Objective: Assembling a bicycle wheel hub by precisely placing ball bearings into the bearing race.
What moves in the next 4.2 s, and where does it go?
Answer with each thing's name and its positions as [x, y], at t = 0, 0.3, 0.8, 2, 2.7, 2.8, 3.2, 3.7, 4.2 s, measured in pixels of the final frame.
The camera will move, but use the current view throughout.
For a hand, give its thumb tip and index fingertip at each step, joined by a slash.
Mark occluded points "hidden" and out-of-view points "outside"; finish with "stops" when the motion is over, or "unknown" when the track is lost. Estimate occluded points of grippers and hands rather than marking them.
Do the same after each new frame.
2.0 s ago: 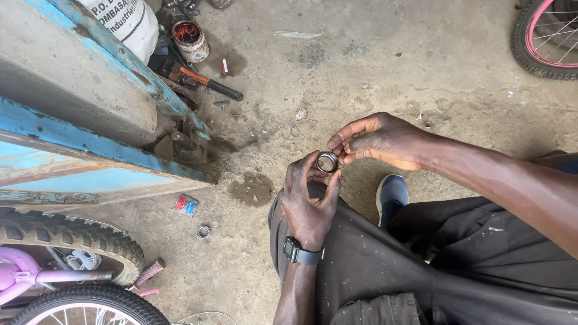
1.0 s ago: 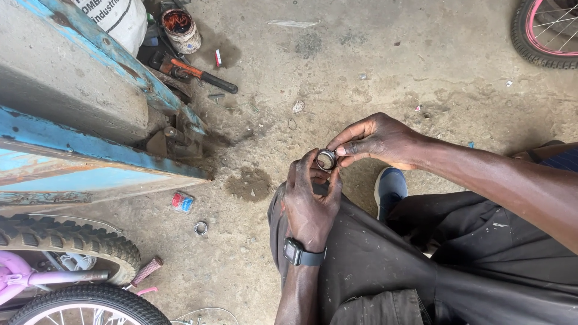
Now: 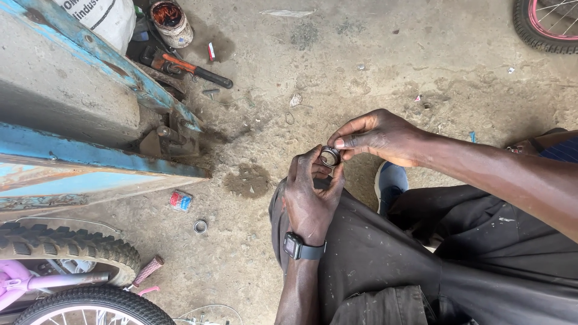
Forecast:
metal bearing race ring: [330, 156] [330, 158] [335, 164] [347, 155] [332, 160] [330, 160] [328, 162] [329, 163] [330, 167]
left hand: [336, 165]/[318, 147] [338, 166]/[319, 148] [344, 172]/[325, 153] [357, 163]/[337, 143] [343, 170]/[320, 149] [341, 170]/[319, 150] [339, 171]/[316, 154] [342, 171]/[318, 153] [338, 177]/[315, 164]
right hand: [336, 150]/[330, 142] [336, 150]/[330, 144] [345, 152]/[341, 148] [355, 142]/[355, 138] [337, 151]/[335, 148] [336, 152]/[333, 148] [337, 146]/[337, 145] [339, 153]/[334, 149] [342, 163]/[336, 158]

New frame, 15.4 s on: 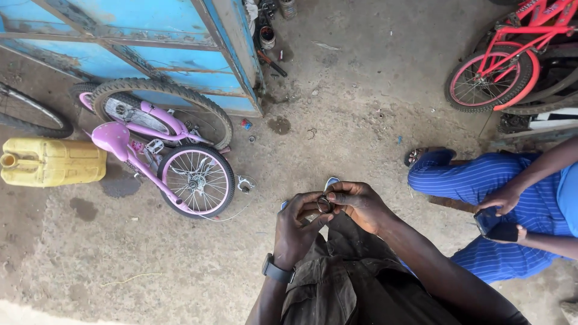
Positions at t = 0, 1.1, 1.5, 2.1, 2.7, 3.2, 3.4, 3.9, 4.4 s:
metal bearing race ring: [324, 204] [296, 209] [296, 211] [304, 209] [342, 199] [374, 142] [407, 100] outside outside
left hand: [333, 215]/[321, 192] [306, 219]/[291, 199] [306, 222]/[291, 202] [314, 221]/[300, 200] [347, 213]/[340, 190] [378, 154]/[373, 135] [413, 111]/[405, 96] outside outside
right hand: [330, 195]/[325, 191] [318, 199]/[314, 199] [314, 205]/[310, 200] [312, 207]/[313, 199] [346, 198]/[345, 192] [388, 148]/[380, 141] [419, 112]/[409, 107] [499, 15]/[492, 15] outside

